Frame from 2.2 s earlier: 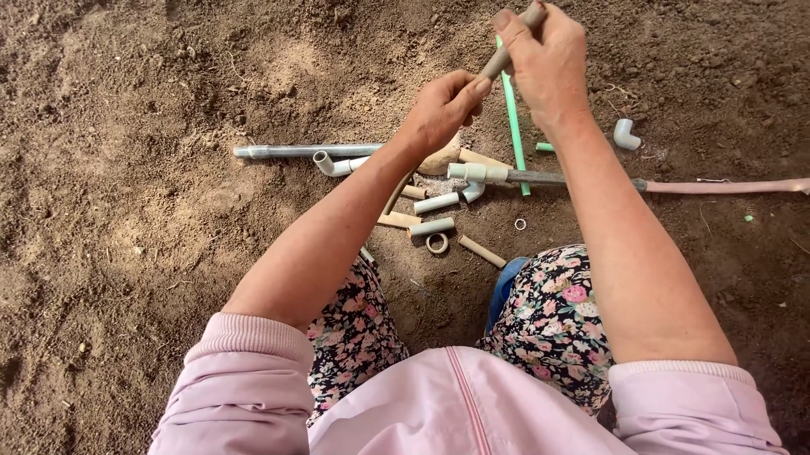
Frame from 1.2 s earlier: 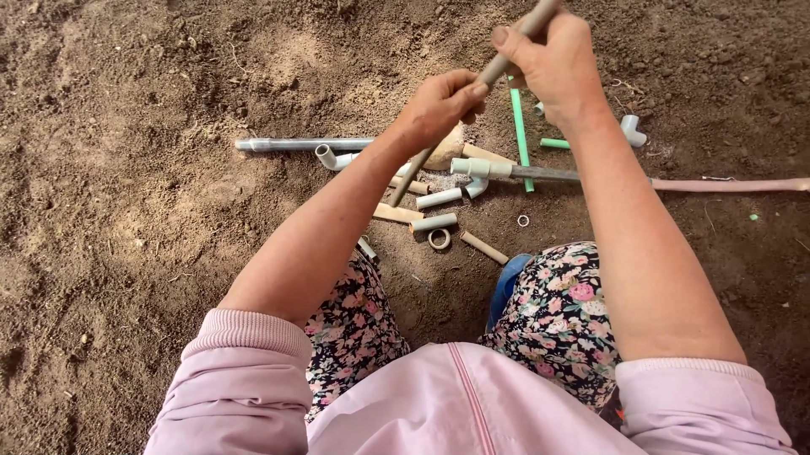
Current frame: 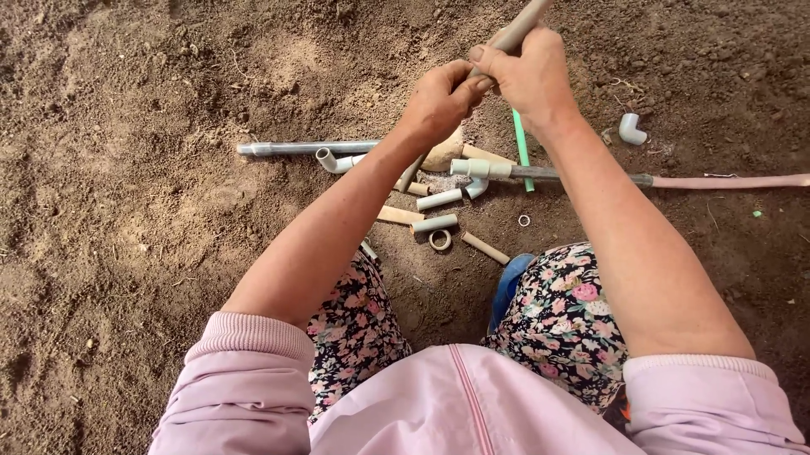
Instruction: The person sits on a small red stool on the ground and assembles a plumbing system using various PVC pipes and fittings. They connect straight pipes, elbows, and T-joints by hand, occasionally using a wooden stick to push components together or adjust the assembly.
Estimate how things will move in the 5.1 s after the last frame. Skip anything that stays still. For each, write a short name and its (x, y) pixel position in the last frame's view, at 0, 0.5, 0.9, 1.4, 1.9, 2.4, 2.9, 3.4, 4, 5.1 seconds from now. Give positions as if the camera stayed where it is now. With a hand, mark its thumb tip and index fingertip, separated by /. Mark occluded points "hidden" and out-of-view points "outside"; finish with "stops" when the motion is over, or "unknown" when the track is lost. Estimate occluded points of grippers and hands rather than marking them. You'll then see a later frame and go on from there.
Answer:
long tan pipe: (468, 86) (476, 87) (470, 96) (428, 86) (378, 164) (379, 165) (380, 166) (428, 165) (427, 166) (425, 173)
long dark pipe with pale coupling and pink extension: (557, 174) (557, 174) (557, 174) (557, 174) (555, 163) (548, 159) (548, 159) (552, 158) (565, 168) (603, 178)
left hand: (487, 78)/(488, 91) (486, 90)/(489, 99) (486, 97)/(491, 83) (408, 111)/(418, 91) (380, 166)/(384, 161) (382, 170)/(386, 163) (386, 170)/(392, 163) (449, 175)/(451, 162) (433, 179)/(436, 166) (409, 182)/(414, 170)
right hand: (473, 54)/(482, 48) (474, 68)/(480, 61) (473, 52)/(484, 53) (494, 119)/(503, 110) (482, 179)/(473, 155) (482, 172)/(469, 151) (481, 170)/(467, 151) (479, 172)/(467, 152) (505, 179)/(493, 156) (555, 180)/(545, 171)

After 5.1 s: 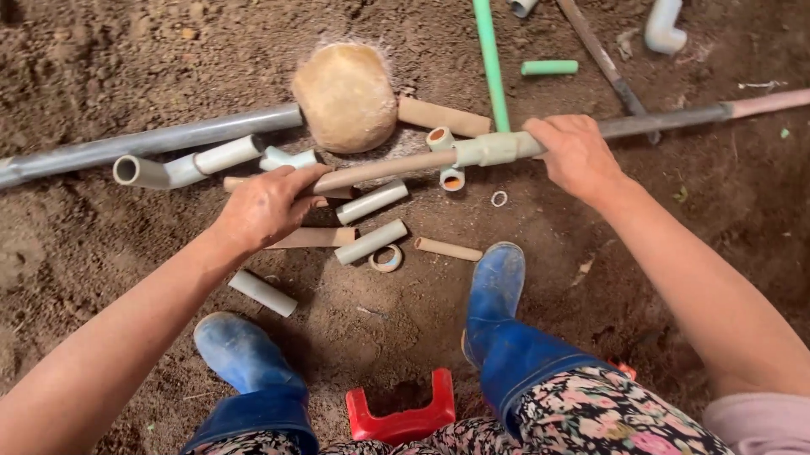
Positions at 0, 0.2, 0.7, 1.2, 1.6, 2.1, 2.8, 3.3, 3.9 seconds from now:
long tan pipe: (342, 177) (321, 180) (276, 211) (166, 293) (145, 264) (147, 261) (172, 280) (155, 286) (155, 286)
long dark pipe with pale coupling and pink extension: (614, 128) (614, 135) (619, 143) (602, 170) (596, 148) (562, 131) stops
pale elbow with short white pipe: (187, 168) (187, 168) (187, 168) (187, 168) (187, 168) (187, 168) (187, 168) (198, 168) (221, 188)
left hand: (318, 199)/(322, 170) (287, 195)/(295, 173) (206, 228)/(210, 193) (133, 282)/(124, 250) (172, 221)/(154, 193) (266, 213)/(256, 198) (285, 220)/(276, 199) (233, 191)/(227, 161) (256, 204)/(245, 179)
right hand: (545, 143)/(532, 130) (547, 150)/(533, 139) (536, 187)/(522, 155) (504, 204)/(502, 172) (507, 172)/(489, 160) (459, 167)/(442, 159) (484, 176)/(480, 127) (488, 174)/(484, 134) (484, 177)/(480, 136)

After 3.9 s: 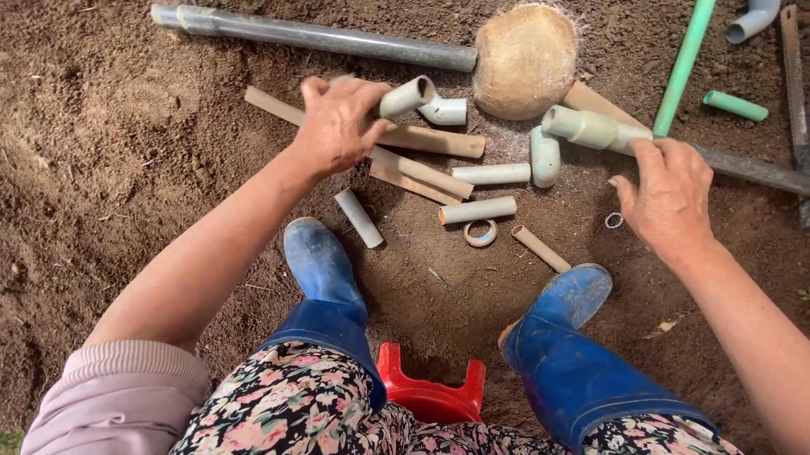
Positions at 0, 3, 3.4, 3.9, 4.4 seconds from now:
long tan pipe: (361, 144) (361, 144) (361, 144) (349, 137) (345, 138)
pale elbow with short white pipe: (373, 101) (444, 157) stops
short thin tan pipe: (542, 249) (542, 249) (541, 245) (539, 248) (507, 181)
left hand: (397, 127)/(393, 102) (455, 5)/(440, 67) (383, 39)/(375, 69) (373, 169)/(374, 152) (366, 165)/(366, 146)
right hand: (614, 185)/(633, 143) (662, 181)/(657, 172) (540, 262)/(563, 249) (553, 261)/(564, 255) (531, 201)/(535, 188)

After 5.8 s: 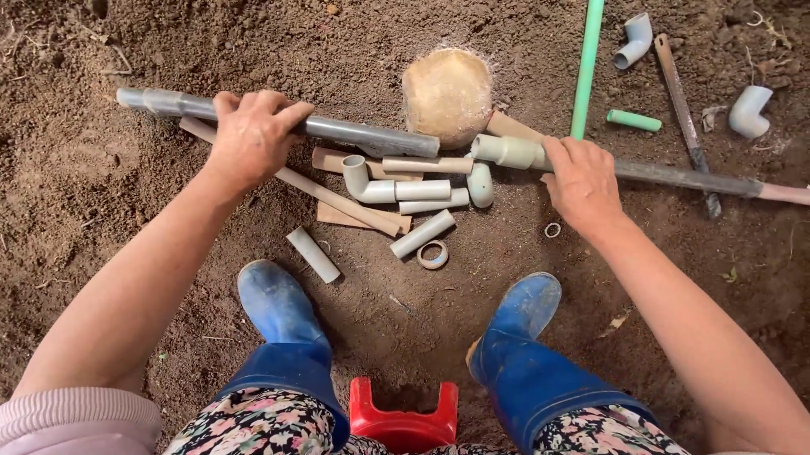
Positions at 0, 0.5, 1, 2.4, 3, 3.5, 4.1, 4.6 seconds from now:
long dark pipe with pale coupling and pink extension: (645, 173) (647, 193) stops
thick tan pipe piece with red end: (521, 133) (521, 133) (528, 137) (514, 122) (531, 95) stops
long metal blade with dark handle: (686, 124) (686, 124) (686, 124) (686, 124) (681, 114) (714, 116) (551, 86) (551, 86)
left hand: (296, 135)/(306, 115) (290, 142)/(291, 103) (295, 139)/(295, 103) (330, 172)/(332, 156) (327, 178)/(329, 163) (316, 188)/(319, 174) (323, 195)/(328, 180) (319, 201)/(327, 188)
right hand: (548, 179)/(546, 145) (552, 203)/(539, 181) (545, 162)/(554, 139) (521, 137)/(529, 127) (688, 177)/(712, 154) (700, 154)/(717, 157) (593, 98)/(597, 77) (604, 84)/(607, 60)

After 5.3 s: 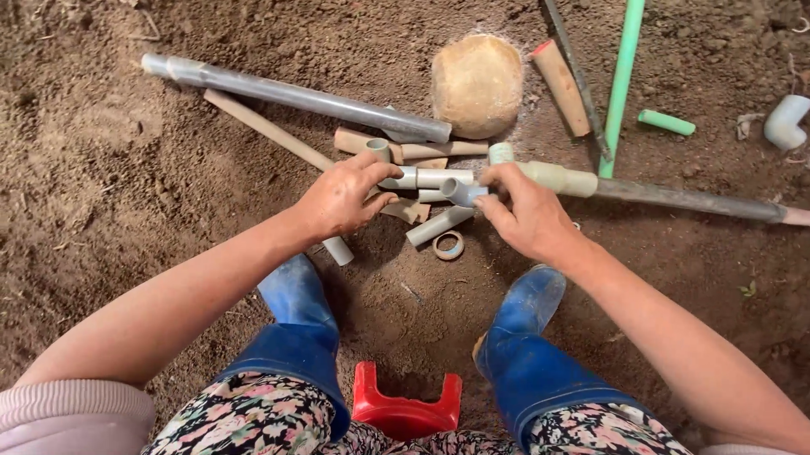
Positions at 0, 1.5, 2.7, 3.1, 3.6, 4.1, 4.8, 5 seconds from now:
short thin tan pipe: (443, 149) (437, 162) (448, 170) (448, 169) (457, 174) (464, 173) stops
small blue-gray elbow fitting: (463, 193) (436, 214) (436, 214) (436, 214) (436, 214) (436, 214) (441, 214) (444, 213)
left hand: (395, 198)/(397, 173) (394, 159)/(406, 150) (403, 160)/(414, 151) (404, 158)/(414, 148) (436, 175)/(439, 161) (439, 184)/(444, 157) (422, 233)/(427, 208) (420, 224)/(425, 208)
right hand: (483, 201)/(486, 178) (517, 197)/(521, 154) (511, 201)/(510, 166) (510, 200)/(512, 165) (510, 197)/(507, 164) (504, 197)/(491, 163) (508, 187)/(492, 173) (501, 186)/(492, 170)

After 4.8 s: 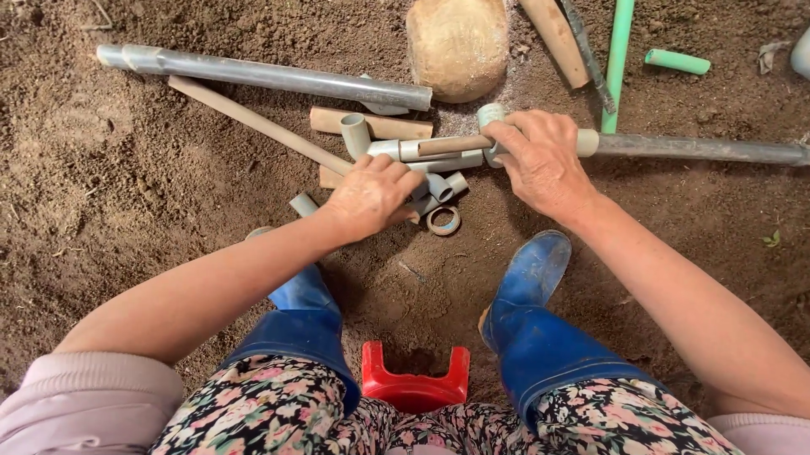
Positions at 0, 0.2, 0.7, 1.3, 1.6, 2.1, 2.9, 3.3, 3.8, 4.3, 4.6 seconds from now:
long dark pipe with pale coupling and pink extension: (677, 149) (678, 148) (678, 146) (679, 146) (677, 145) (683, 145) (668, 148) (665, 147) stops
short thin tan pipe: (458, 144) (457, 140) (456, 137) (456, 143) (452, 142) (461, 144) (467, 151) (450, 153) (427, 156) (404, 160) (406, 168)
small blue-gray elbow fitting: (432, 187) (436, 186) (435, 182) (388, 144) (395, 146) (421, 149) (440, 150) (449, 147) (445, 143) (342, 136) hidden
left hand: (414, 209)/(417, 182) (412, 199)/(416, 181) (423, 201)/(422, 183) (381, 161)/(382, 130) (388, 162)/(394, 128) (417, 162)/(425, 130) (436, 169)/(438, 135) (451, 168)/(453, 133) (448, 161)/(448, 113) (356, 153)/(355, 103) (366, 177)/(381, 153)
right hand: (501, 151)/(481, 138) (493, 151)/(481, 135) (479, 148)/(468, 132) (470, 147)/(463, 136) (470, 147)/(462, 138) (469, 148)/(465, 140) (485, 167)/(481, 139) (481, 168)/(475, 140) (481, 168)/(475, 130) (482, 166)/(477, 132) (484, 166)/(476, 137)

